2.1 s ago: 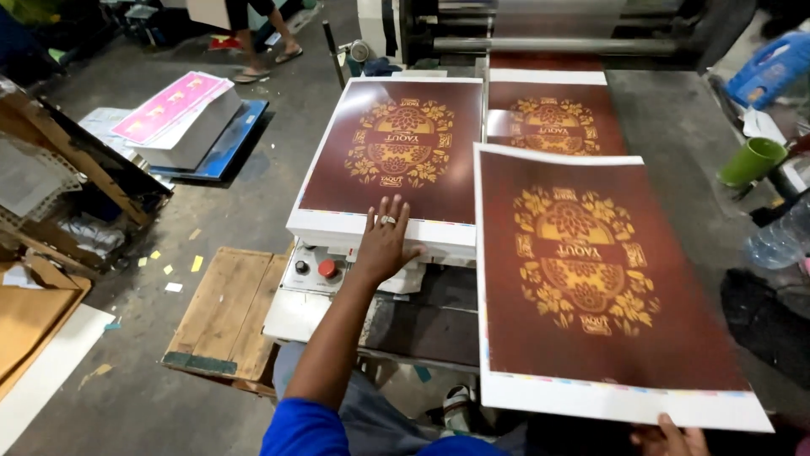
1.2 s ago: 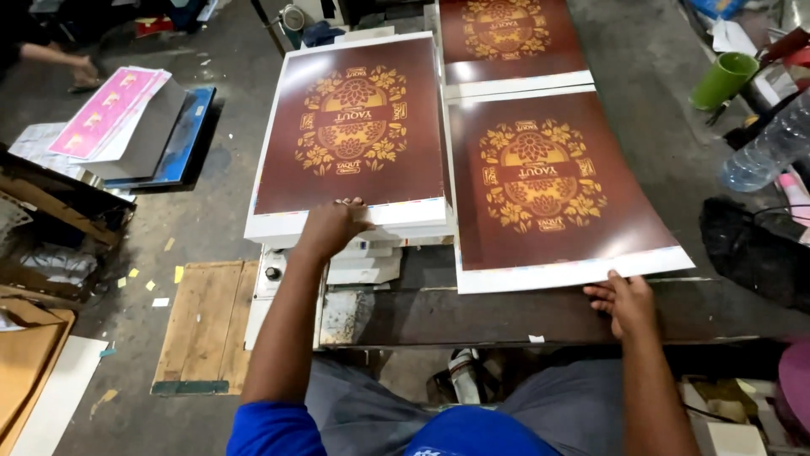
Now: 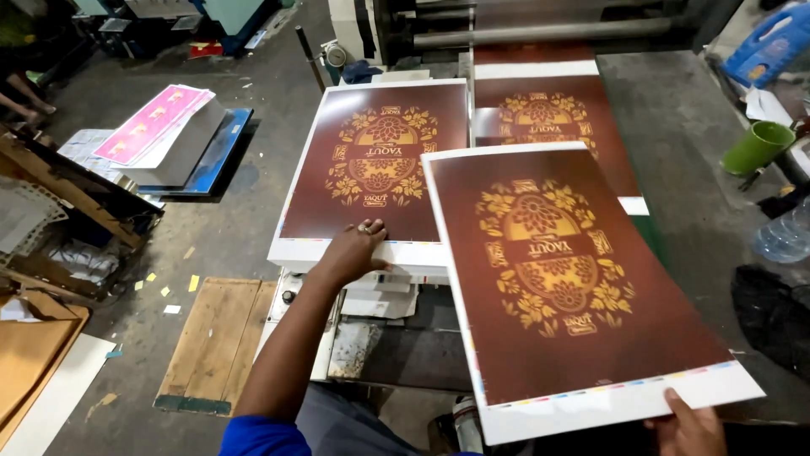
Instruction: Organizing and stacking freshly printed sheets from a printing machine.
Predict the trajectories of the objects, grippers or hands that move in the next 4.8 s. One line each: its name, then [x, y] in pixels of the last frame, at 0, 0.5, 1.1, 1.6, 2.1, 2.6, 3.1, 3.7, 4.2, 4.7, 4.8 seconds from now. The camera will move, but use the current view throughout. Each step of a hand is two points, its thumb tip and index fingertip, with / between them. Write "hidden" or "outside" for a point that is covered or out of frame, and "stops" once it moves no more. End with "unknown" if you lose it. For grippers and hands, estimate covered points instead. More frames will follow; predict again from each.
maroon and gold printed sheet: [554, 253] [591, 277] [574, 204] [587, 78] [587, 78] [587, 78] [587, 78] [587, 78] [587, 78] hidden hidden
maroon and gold printed sheet: [382, 155] [408, 139] [439, 170] [477, 206] [562, 249] [591, 276] [577, 221] [582, 90] stops
maroon and gold printed sheet: hidden hidden [423, 101] [423, 101] [423, 101] [410, 141] [437, 180] [462, 217] [537, 255] [579, 288] [591, 285]
maroon and gold printed sheet: hidden hidden hidden hidden hidden hidden [443, 108] [443, 108] [443, 108] [425, 147] [425, 145]
left hand: [390, 271]/[383, 231] [367, 221]/[369, 222] [397, 283]/[400, 272] [497, 352]/[494, 332] [395, 271]/[392, 231] [371, 228]/[380, 225] [401, 276]/[404, 268] [502, 366]/[502, 344] [410, 265]/[406, 235] [391, 238]/[390, 230] [384, 226]/[386, 222]
right hand: [667, 391]/[674, 370] [692, 430]/[699, 420] [636, 314]/[637, 310] [536, 349]/[528, 338] [671, 399]/[664, 388] [690, 437]/[685, 427] [648, 339]/[647, 333] [529, 363]/[519, 351] [663, 398]/[660, 387] [703, 441]/[700, 432] [702, 437]/[699, 429]

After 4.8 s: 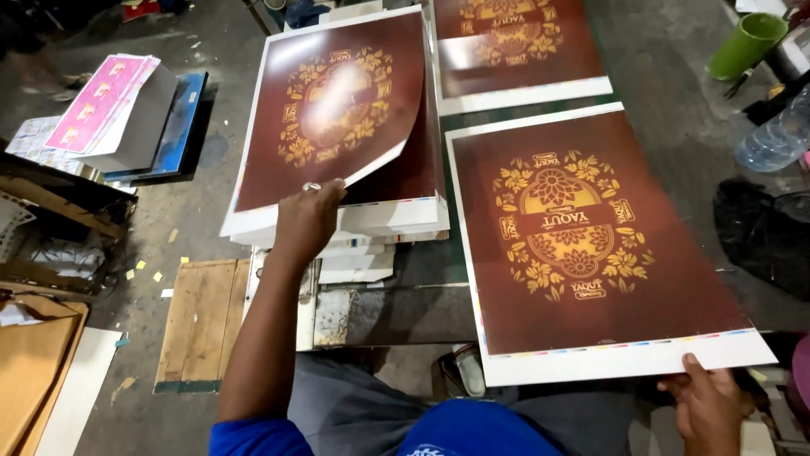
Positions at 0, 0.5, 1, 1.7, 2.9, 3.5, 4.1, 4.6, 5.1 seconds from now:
maroon and gold printed sheet: [570, 224] [538, 156] outside outside outside outside hidden hidden hidden
maroon and gold printed sheet: [335, 108] [337, 154] [393, 178] [532, 209] [499, 64] stops
maroon and gold printed sheet: hidden [326, 54] [326, 54] [326, 54] [374, 180] [492, 194] [564, 229] [538, 179] [472, 24]
maroon and gold printed sheet: hidden hidden hidden hidden [307, 95] [307, 95] [320, 117] [323, 169] hidden
left hand: [344, 195]/[346, 190] [374, 244]/[375, 234] [477, 312]/[474, 298] [372, 230]/[363, 197] [461, 307]/[458, 292] [389, 220]/[385, 202] [355, 198]/[355, 189] [380, 244]/[383, 236] [490, 315]/[486, 294]
right hand: [685, 354]/[683, 346] [627, 257]/[626, 251] [517, 307]/[511, 290] [671, 332]/[667, 322] [554, 298]/[553, 281] [635, 315]/[631, 305] [695, 359]/[692, 351] [646, 289]/[645, 282] [527, 320]/[518, 299]

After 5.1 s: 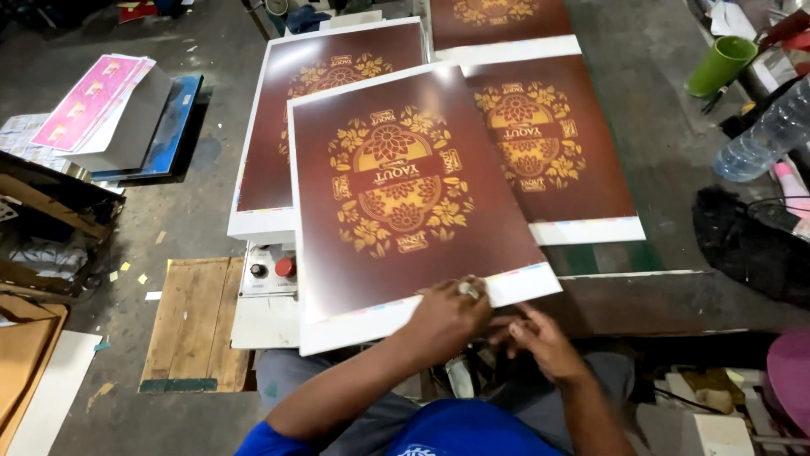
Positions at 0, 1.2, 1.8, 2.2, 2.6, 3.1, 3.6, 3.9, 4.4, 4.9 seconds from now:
maroon and gold printed sheet: [400, 177] [552, 228] [498, 116] [498, 116] [498, 116] [498, 116] [498, 116] [498, 116] [498, 116] hidden
maroon and gold printed sheet: [332, 76] [335, 110] [354, 157] [397, 189] [478, 202] [554, 231] [526, 203] [499, 64] stops
maroon and gold printed sheet: hidden hidden [318, 69] [318, 69] [318, 69] [331, 113] [338, 130] [341, 154] [415, 178] [509, 213]
left hand: [485, 313]/[481, 292] [353, 193]/[351, 188] [393, 260]/[394, 247] [486, 324]/[482, 301] [397, 229]/[396, 221] [366, 220]/[360, 201] [357, 209]/[359, 210] [398, 254]/[396, 243] [499, 322]/[488, 303] [383, 227]/[375, 193]
right hand: [519, 320]/[510, 300] [682, 368]/[679, 357] [631, 290]/[634, 282] [516, 318]/[505, 309] [621, 319]/[617, 309] [686, 361]/[682, 356] [638, 322]/[634, 317] [629, 295]/[628, 288] [523, 315]/[512, 307] [648, 335]/[644, 329]

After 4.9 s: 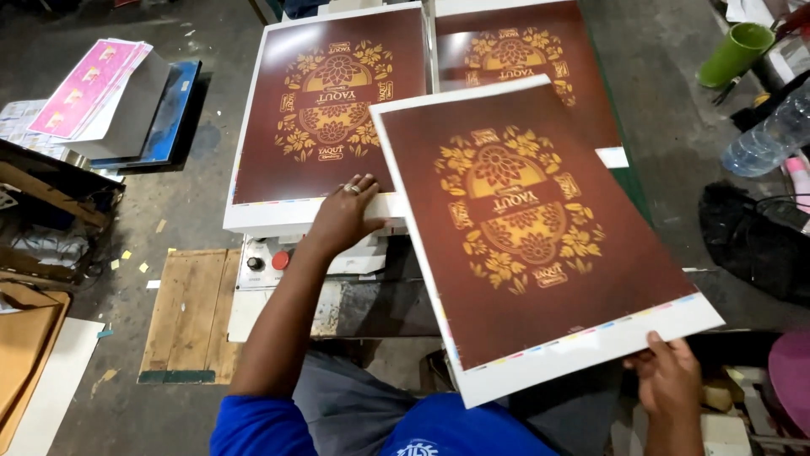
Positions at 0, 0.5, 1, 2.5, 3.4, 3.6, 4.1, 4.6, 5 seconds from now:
maroon and gold printed sheet: [516, 209] [566, 223] [536, 178] [497, 37] [497, 37] [497, 37] hidden hidden hidden
maroon and gold printed sheet: [333, 101] [336, 98] [357, 129] [562, 229] [528, 152] stops
maroon and gold printed sheet: hidden hidden [328, 21] [336, 100] [372, 158] [397, 174] [473, 195] [546, 233] [559, 229]
maroon and gold printed sheet: hidden hidden hidden hidden [325, 57] [325, 57] [325, 57] [325, 57] [329, 101]
left hand: [385, 219]/[378, 184] [365, 189]/[363, 184] [398, 230]/[396, 224] [379, 211]/[372, 188] [438, 279]/[434, 268] [487, 311]/[476, 301] [411, 217]/[412, 217] [382, 219]/[369, 190] [361, 179]/[361, 183]
right hand: [653, 332]/[648, 327] [683, 359]/[680, 351] [629, 292]/[625, 286] [680, 360]/[675, 353] [607, 311]/[609, 298] [533, 319]/[523, 301] [605, 315]/[602, 306] [675, 358]/[672, 351] [678, 363]/[676, 358]

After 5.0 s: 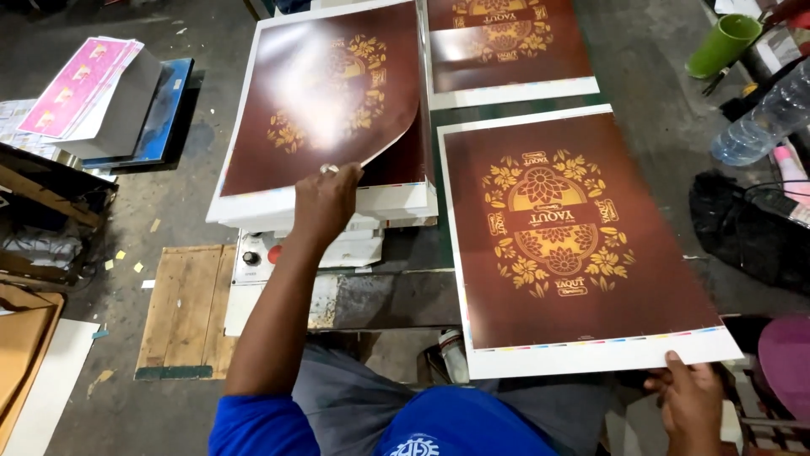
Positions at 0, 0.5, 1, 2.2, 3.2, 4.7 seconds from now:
maroon and gold printed sheet: [554, 222] [532, 148] [515, 106] [515, 106] [515, 106] hidden
maroon and gold printed sheet: [327, 91] [337, 133] [379, 171] [562, 228] outside outside
maroon and gold printed sheet: hidden [310, 34] [310, 34] [330, 97] [323, 136] [525, 194]
left hand: [358, 172]/[358, 176] [389, 223]/[386, 224] [489, 302]/[482, 291] [373, 189]/[371, 181] [380, 249]/[379, 235] [367, 212]/[353, 186]
right hand: [671, 352]/[669, 348] [620, 251]/[617, 245] [513, 311]/[500, 293] [671, 352]/[673, 343] [585, 197]/[591, 191] [653, 308]/[652, 300]

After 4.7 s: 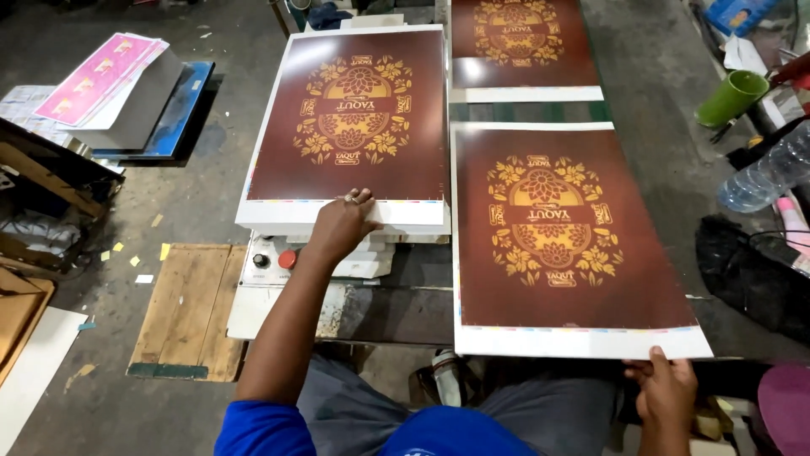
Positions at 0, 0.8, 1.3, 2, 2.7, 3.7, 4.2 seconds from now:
maroon and gold printed sheet: [551, 220] [541, 90] [541, 90] [541, 90] [541, 90] hidden hidden
maroon and gold printed sheet: [353, 109] [351, 115] [426, 164] [567, 219] [540, 135] [536, 41] [536, 41]
maroon and gold printed sheet: hidden [334, 77] [334, 77] [334, 77] [359, 106] [532, 192] [554, 219]
maroon and gold printed sheet: hidden hidden hidden hidden [421, 170] [421, 170] [356, 106]
left hand: [380, 227]/[369, 201] [362, 202]/[363, 200] [472, 300]/[463, 289] [383, 219]/[367, 189] [359, 191]/[358, 191] [393, 224]/[374, 186] [377, 221]/[365, 203]
right hand: [653, 345]/[653, 337] [572, 258]/[570, 249] [503, 287]/[494, 285] [654, 350]/[652, 339] [598, 232]/[594, 228] [614, 332]/[613, 321] [636, 347]/[635, 337]

